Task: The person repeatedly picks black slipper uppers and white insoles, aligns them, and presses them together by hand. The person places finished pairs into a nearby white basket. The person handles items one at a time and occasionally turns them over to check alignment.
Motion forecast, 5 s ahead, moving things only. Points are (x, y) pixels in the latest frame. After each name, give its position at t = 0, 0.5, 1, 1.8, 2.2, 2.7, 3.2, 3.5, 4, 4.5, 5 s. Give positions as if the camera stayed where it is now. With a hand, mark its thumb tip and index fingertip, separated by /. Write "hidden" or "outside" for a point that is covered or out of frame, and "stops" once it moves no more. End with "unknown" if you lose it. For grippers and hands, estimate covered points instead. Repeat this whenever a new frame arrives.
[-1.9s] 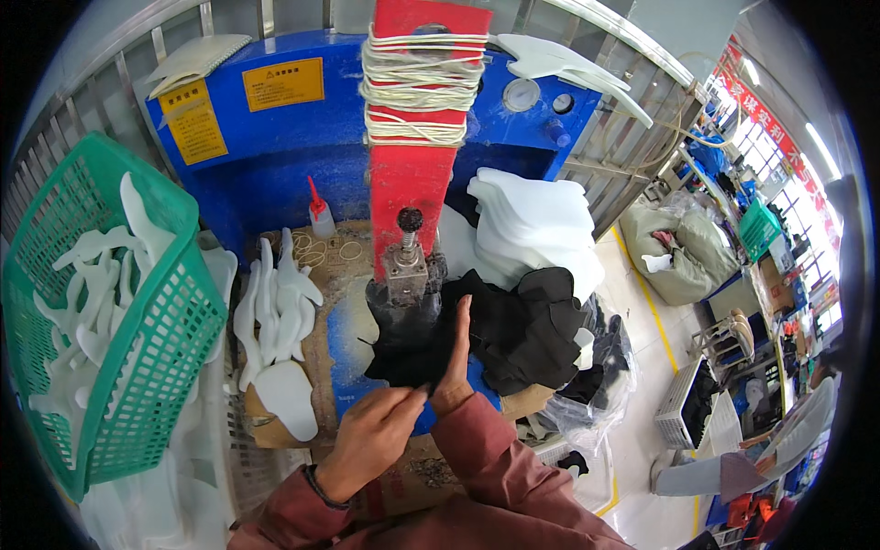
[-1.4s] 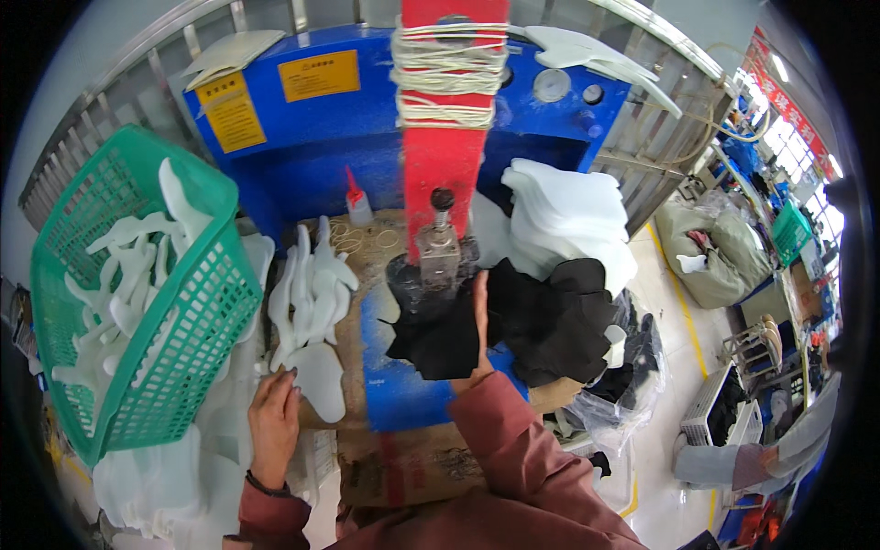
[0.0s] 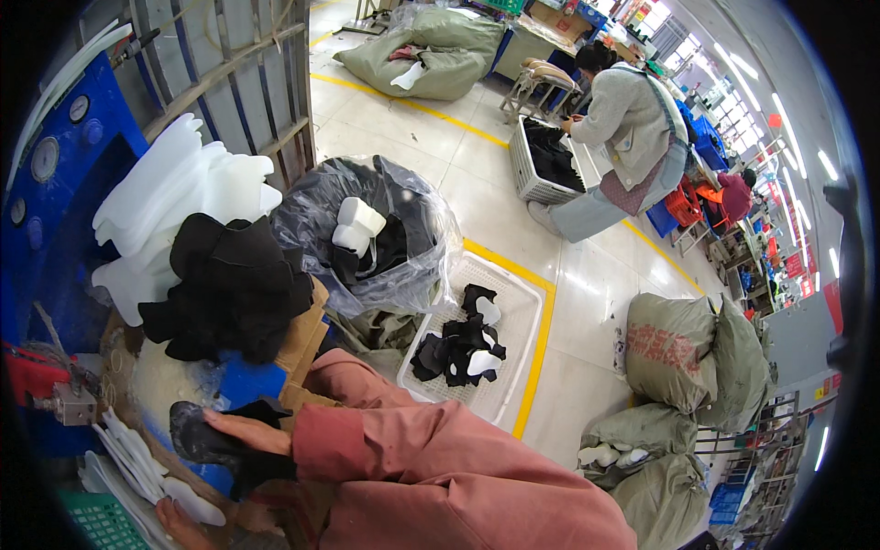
black fabric slipper upper: (231, 443) (230, 446) (245, 433) (289, 439) (275, 449) (267, 449) (254, 450) (271, 436) (273, 442) (262, 447) (256, 435)
white foam insole piece: (193, 500) (193, 500) (186, 514) (238, 466) (240, 465) (240, 468) (232, 471) (241, 445) (245, 449) (240, 442) (210, 432)
left hand: (173, 505)/(167, 498) (173, 506)/(162, 499) (177, 539)/(172, 538) (203, 463)/(194, 457) (207, 458)/(196, 450) (207, 453)/(197, 447) (221, 469)/(217, 453) (243, 474)/(254, 461) (231, 462)/(205, 439) (235, 452)/(205, 429) (247, 444)/(214, 415)
right hand: (206, 411)/(187, 427) (205, 416)/(187, 427) (241, 388)/(211, 417) (258, 415)/(243, 435) (253, 429)/(236, 445) (251, 434)/(236, 441) (242, 431)/(219, 433) (248, 411)/(229, 421) (250, 416)/(231, 426) (242, 440)/(216, 427) (238, 456)/(217, 420)

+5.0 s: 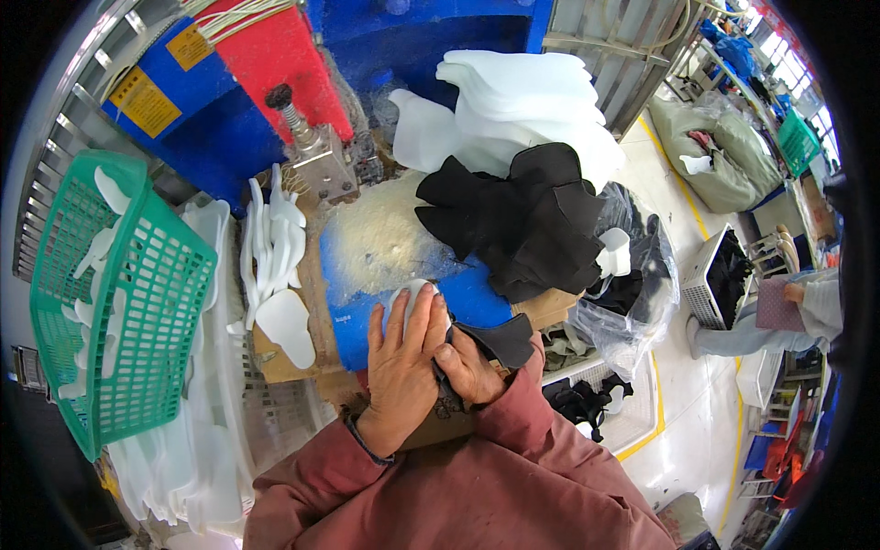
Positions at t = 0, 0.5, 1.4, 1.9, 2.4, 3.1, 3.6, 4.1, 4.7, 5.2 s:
black fabric slipper upper: (461, 346) (491, 357) (453, 356) (455, 351) (443, 353) (479, 337) (552, 351) (648, 425) hidden hidden
white foam insole piece: (410, 305) (452, 327) (413, 319) (418, 310) (408, 310) (458, 280) (558, 296) (666, 394) hidden hidden
left hand: (437, 345)/(437, 299) (409, 336)/(406, 333) (383, 310)/(381, 318) (386, 317)/(386, 308) (371, 305)/(376, 299) (472, 370)/(438, 296) (537, 439)/(527, 373) (547, 414)/(558, 385) (469, 381)/(468, 359) (455, 379)/(458, 363)
right hand: (434, 351)/(423, 302) (517, 311)/(445, 296) (456, 319)/(416, 315) (460, 302)/(421, 301) (450, 313)/(415, 307) (472, 320)/(435, 274) (591, 331)/(542, 310) (674, 416)/(660, 404) (559, 269)/(572, 242) (510, 220)/(521, 223)

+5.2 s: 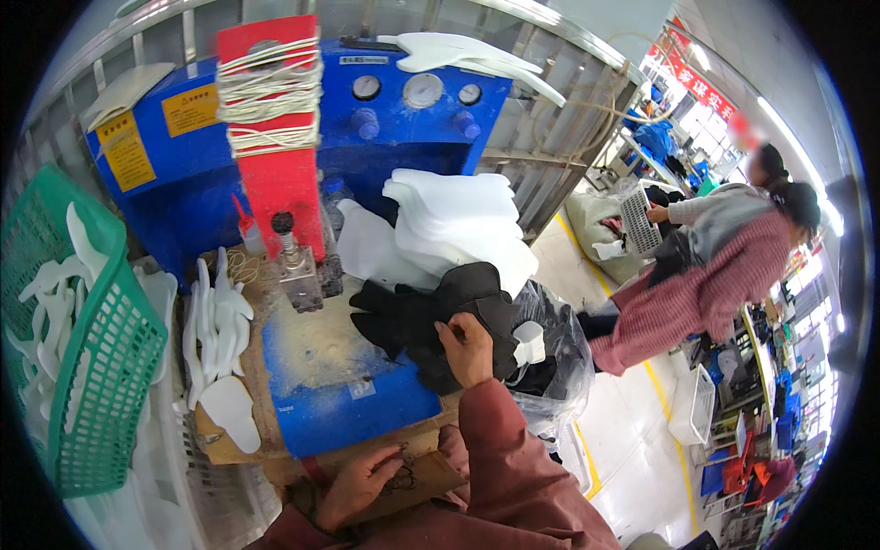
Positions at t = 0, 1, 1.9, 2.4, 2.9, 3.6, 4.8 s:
black fabric slipper upper: (429, 327) (400, 398) (372, 431) (373, 451) (381, 405) (385, 415) (344, 369)
left hand: (396, 462)/(395, 448) (322, 443)/(326, 430) (316, 432)/(306, 396) (338, 428)/(351, 408) (357, 454)/(388, 436) (399, 480)/(418, 464) (376, 450)/(378, 438)
right hand: (437, 324)/(446, 326) (450, 390)/(443, 377) (399, 381)/(389, 378) (396, 372)/(376, 370) (437, 431)/(385, 404) (451, 394)/(371, 387) (369, 359)/(336, 351)

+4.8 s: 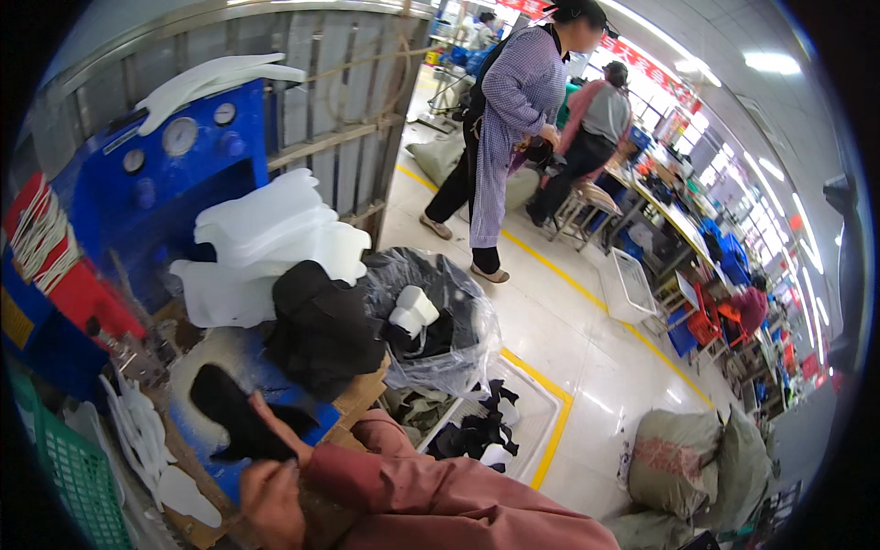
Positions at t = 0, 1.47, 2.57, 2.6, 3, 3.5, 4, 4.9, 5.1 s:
black fabric slipper upper: (241, 417) (245, 410) (226, 410) (225, 408) (216, 388) (217, 380) (198, 394) (223, 421) (233, 412)
left hand: (289, 479)/(284, 468) (292, 469)/(290, 461) (282, 466)/(274, 446) (279, 463)/(270, 443) (262, 439)/(255, 419) (260, 427)/(251, 400) (240, 438)/(234, 415) (279, 479)/(271, 452) (283, 471)/(278, 446)
right hand: (255, 397)/(231, 403) (259, 415)/(253, 377) (263, 359)/(213, 376) (261, 357)/(212, 373) (252, 333)/(197, 341) (240, 318)/(192, 319) (213, 334)/(171, 352) (246, 365)/(199, 392) (258, 356)/(209, 380)

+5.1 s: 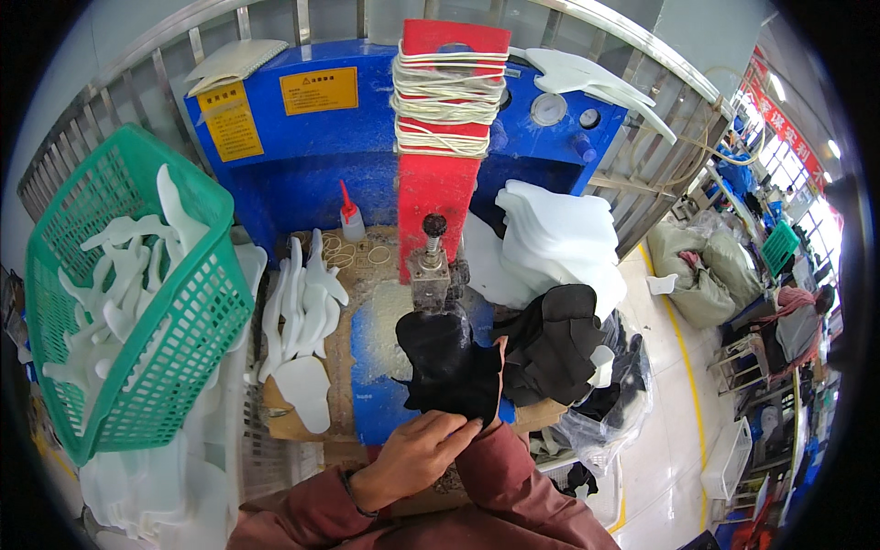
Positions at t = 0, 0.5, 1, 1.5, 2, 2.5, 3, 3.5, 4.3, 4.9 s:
black fabric slipper upper: (448, 366) (472, 355) (429, 350) (426, 361) (443, 335) (447, 341) (453, 330) (466, 363) (451, 432) (466, 444)
white foam insole piece: (303, 389) (303, 389) (303, 389) (303, 389) (303, 389) (303, 389) (303, 389) (303, 389) (311, 394) (439, 443)
left hand: (456, 441)/(477, 421) (471, 427)/(489, 408) (439, 423)/(459, 403) (436, 433)/(453, 414) (447, 396)/(462, 380) (454, 413)/(463, 392) (464, 391)/(477, 371) (404, 453)/(419, 431) (292, 373)/(293, 361) (406, 416)/(405, 406)
right hand: (499, 334)/(437, 324) (517, 334)/(457, 322) (479, 324)/(419, 315) (469, 329)/(409, 320) (498, 297)/(437, 280) (498, 301)/(437, 289) (501, 285)/(444, 273) (527, 326)/(466, 309) (494, 402)/(437, 401) (482, 410)/(422, 407)

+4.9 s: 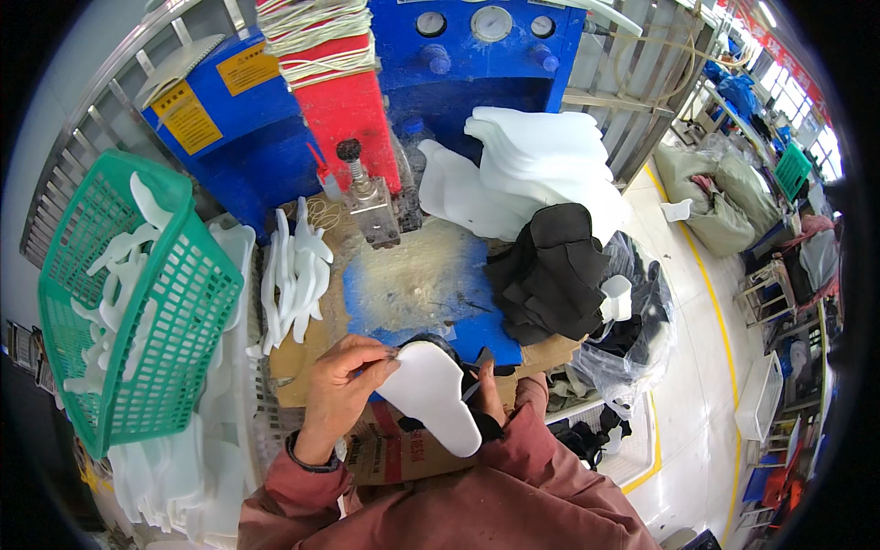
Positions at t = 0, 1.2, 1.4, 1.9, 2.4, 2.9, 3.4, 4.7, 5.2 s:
black fabric slipper upper: (467, 392) (456, 393) (455, 388) (453, 393) (451, 395) (454, 386) (499, 391) (483, 400) (488, 391)
white foam insole piece: (430, 392) (419, 373) (418, 364) (428, 378) (427, 376) (412, 352) (453, 366) (443, 368) (451, 348)
left hand: (393, 366)/(390, 355) (420, 392)/(437, 375) (439, 405)/(459, 391) (418, 382)/(422, 350) (427, 383)/(430, 351) (434, 384)/(441, 352) (420, 378)/(416, 383) (414, 365)/(412, 363) (429, 412)/(423, 394)
right hand: (481, 352)/(419, 355) (464, 352)/(418, 350) (464, 350)/(421, 349) (461, 354)/(419, 351) (459, 355)/(418, 351) (446, 373)/(418, 351) (469, 348)/(440, 338) (505, 345)/(435, 344) (516, 332)/(447, 325)

